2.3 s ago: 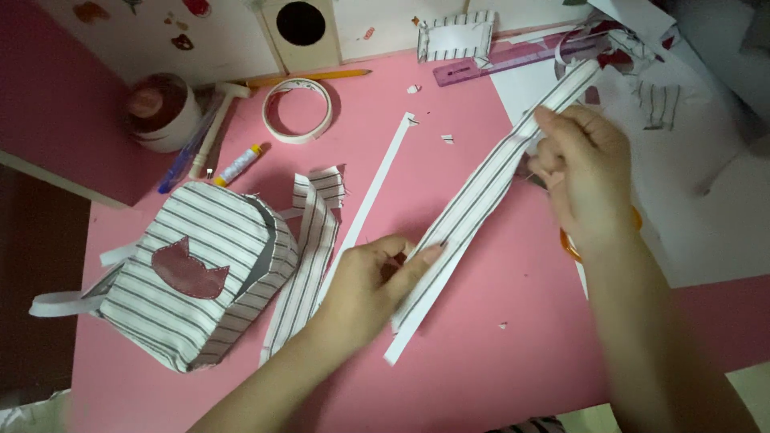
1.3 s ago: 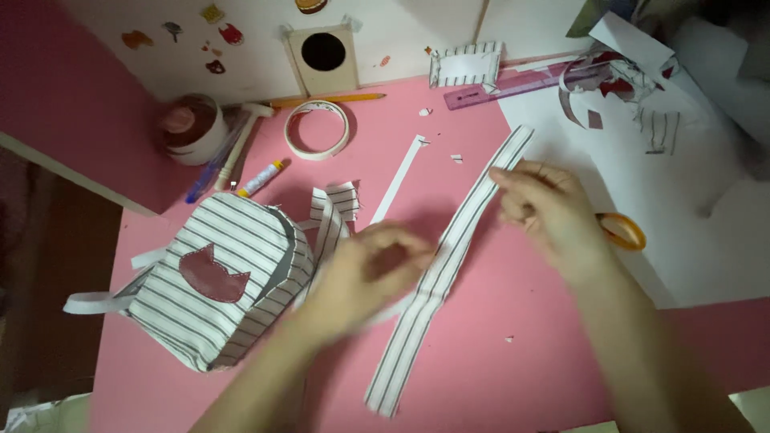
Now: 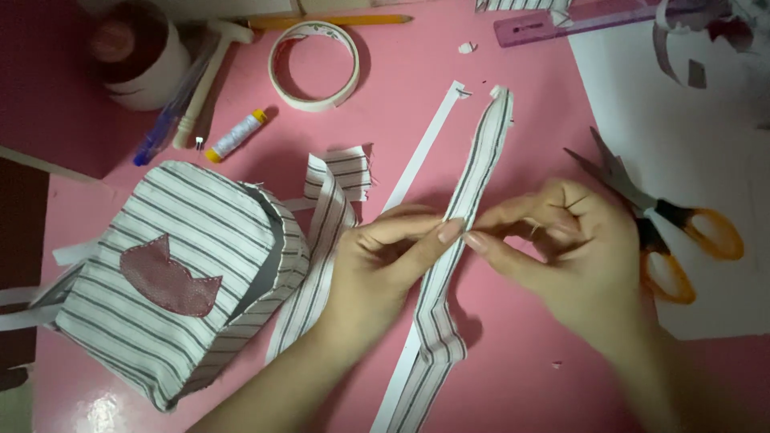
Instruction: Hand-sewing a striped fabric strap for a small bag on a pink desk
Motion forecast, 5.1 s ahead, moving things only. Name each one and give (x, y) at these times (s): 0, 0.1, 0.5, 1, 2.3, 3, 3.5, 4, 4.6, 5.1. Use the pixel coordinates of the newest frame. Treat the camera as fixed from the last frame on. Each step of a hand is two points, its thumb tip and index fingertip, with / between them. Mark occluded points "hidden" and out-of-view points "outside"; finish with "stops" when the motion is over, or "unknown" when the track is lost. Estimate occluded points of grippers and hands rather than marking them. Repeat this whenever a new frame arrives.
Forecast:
striped fabric strap with white backing strip: (440, 267) (441, 268) (440, 272) (447, 279) (453, 279) (455, 280) (454, 280) (446, 273) (452, 275) (454, 277)
left hand: (456, 232)/(471, 229) (458, 234)/(471, 227) (458, 237)/(468, 229) (465, 251)/(472, 237) (463, 246)/(471, 236) (462, 247)/(465, 237) (466, 248)/(472, 243) (453, 238)/(455, 230) (460, 245)/(464, 234) (461, 246)/(462, 233)
right hand: (475, 244)/(548, 244) (475, 244)/(558, 250) (475, 245)/(567, 247) (490, 234)/(579, 241) (483, 243)/(547, 241) (481, 247)/(546, 239) (484, 251)/(556, 234) (511, 211)/(550, 218) (484, 246)/(545, 224) (483, 247)/(547, 224)

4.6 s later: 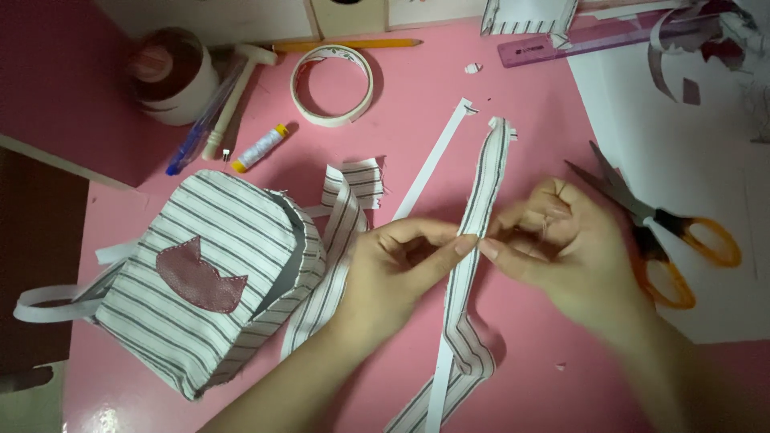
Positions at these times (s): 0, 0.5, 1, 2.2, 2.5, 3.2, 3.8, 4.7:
left hand: (468, 248)/(472, 238) (469, 249)/(470, 237) (468, 247)/(468, 236) (450, 231)/(450, 222) (452, 232)/(454, 224) (451, 235)/(451, 223) (456, 240)/(456, 228) (459, 246)/(464, 238)
right hand: (490, 250)/(546, 229) (490, 251)/(548, 229) (489, 249)/(546, 229) (485, 245)/(487, 251) (483, 248)/(490, 257) (482, 248)/(495, 260) (484, 252)/(488, 255) (493, 261)/(501, 272)

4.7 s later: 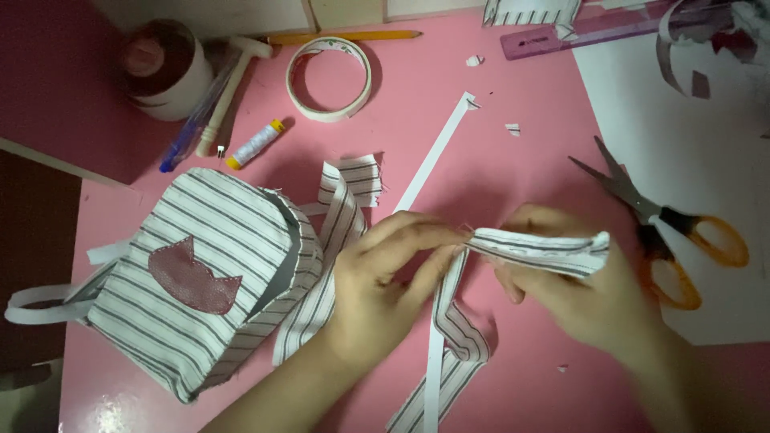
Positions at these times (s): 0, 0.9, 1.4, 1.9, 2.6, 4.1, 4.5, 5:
striped fabric strap with white backing strip: (450, 279) (470, 300) (469, 295) (453, 281) (472, 299) (458, 275) (456, 276) (448, 280)
sewing needle with white thread: (467, 231) hidden hidden hidden (573, 160) (480, 230) (479, 232) (474, 238)
left hand: (459, 248)/(464, 240) (475, 263)/(468, 247) (473, 260)/(468, 242) (447, 244)/(451, 239) (476, 268)/(469, 261) (453, 242)/(452, 235) (453, 246)/(451, 232) (453, 246)/(445, 238)
right hand: (494, 262)/(503, 273) (490, 240)/(488, 237) (505, 217)/(501, 220) (514, 257)/(506, 261) (598, 157)/(585, 155) (490, 233)/(487, 228) (488, 235)/(487, 231) (483, 244)/(478, 239)

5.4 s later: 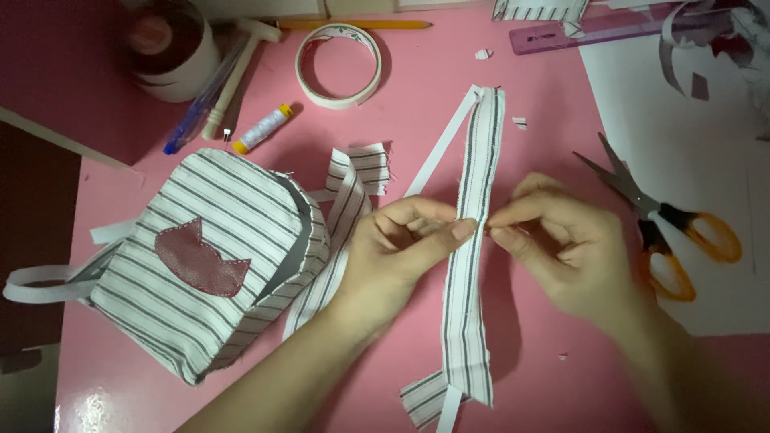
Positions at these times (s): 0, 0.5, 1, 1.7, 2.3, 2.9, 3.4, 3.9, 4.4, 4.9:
striped fabric strap with white backing strip: (464, 262) (468, 266) (461, 265) (475, 288) (453, 269) (451, 259) (456, 257) (446, 262) (443, 269) (447, 261)
sewing needle with white thread: (486, 224) (489, 228) (487, 217) (532, 234) (497, 231) (469, 229) (475, 218) (463, 225) hidden hidden
left hand: (468, 229)/(463, 223) (470, 235)/(466, 225) (467, 225)/(462, 220) (479, 246)/(473, 238) (455, 221)/(451, 213) (453, 214)/(450, 209) (455, 216)/(454, 209) (447, 216)/(455, 221) (443, 216)/(452, 221) (445, 212)/(440, 207)
right hand: (494, 228)/(490, 225) (492, 231)/(490, 229) (491, 231)/(494, 200) (539, 223)/(551, 238) (699, 232)/(750, 177) (479, 247)/(484, 251) (484, 240)/(487, 243) (479, 244)/(481, 241) (472, 239)/(478, 250) (510, 211)/(506, 200)

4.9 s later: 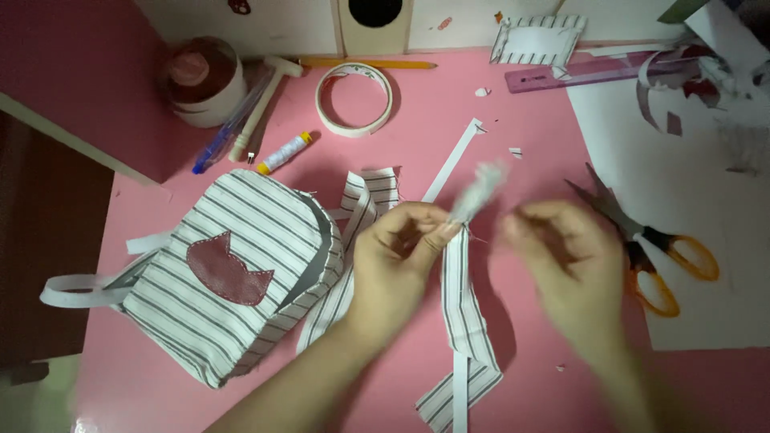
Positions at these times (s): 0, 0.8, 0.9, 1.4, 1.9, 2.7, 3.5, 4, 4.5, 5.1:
striped fabric strap with white backing strip: (456, 272) (479, 285) (478, 282) (475, 271) (472, 276) (476, 273) (473, 273) stops
sewing needle with white thread: hidden (569, 181) (595, 194) (543, 219) (484, 247) (485, 241) (487, 238) (489, 248) (483, 249) (479, 249)
left hand: (454, 228)/(450, 223) (479, 252)/(468, 247) (478, 252)/(467, 248) (473, 242)/(467, 239) (476, 240)/(474, 234) (474, 241)/(477, 238) (476, 242)/(478, 238) (481, 246)/(485, 240) (477, 242)/(477, 243) (474, 238)/(473, 239)
right hand: (511, 228)/(507, 219) (605, 182)/(601, 172) (626, 194)/(640, 181) (587, 187)/(588, 207) (482, 255)/(482, 257) (486, 249)/(484, 246) (489, 247)/(487, 242) (485, 255)/(485, 255) (482, 259)/(482, 254) (478, 261)/(477, 254)

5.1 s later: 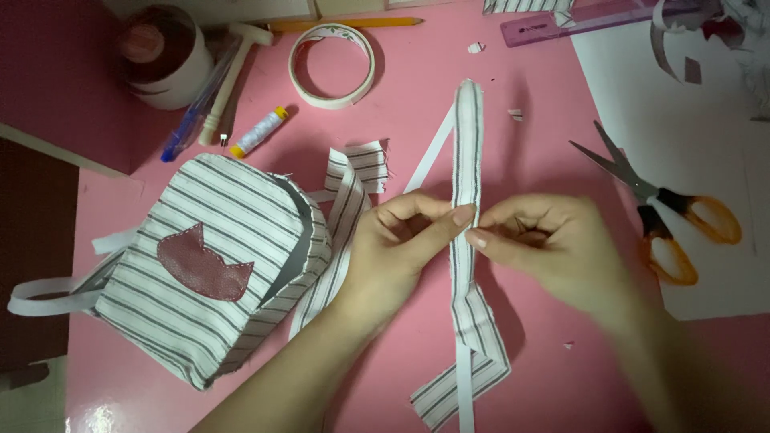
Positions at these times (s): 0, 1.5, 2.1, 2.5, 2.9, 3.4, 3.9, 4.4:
sewing needle with white thread: (474, 226) (481, 213) (479, 217) (479, 216) (478, 216) (483, 212) stops
left hand: (466, 215)/(465, 217) (466, 217)/(470, 211) (469, 218)/(469, 216) (468, 217)/(469, 211) (464, 215)/(466, 209) (457, 218)/(460, 219) (461, 221)/(456, 233) (455, 217)/(456, 216)
right hand: (473, 240)/(472, 232) (483, 220)/(479, 218) (477, 227)/(473, 224) (480, 226)/(477, 221) (478, 226)/(476, 222) (509, 210)/(508, 178) (500, 205)/(498, 204) (497, 206)/(492, 208)

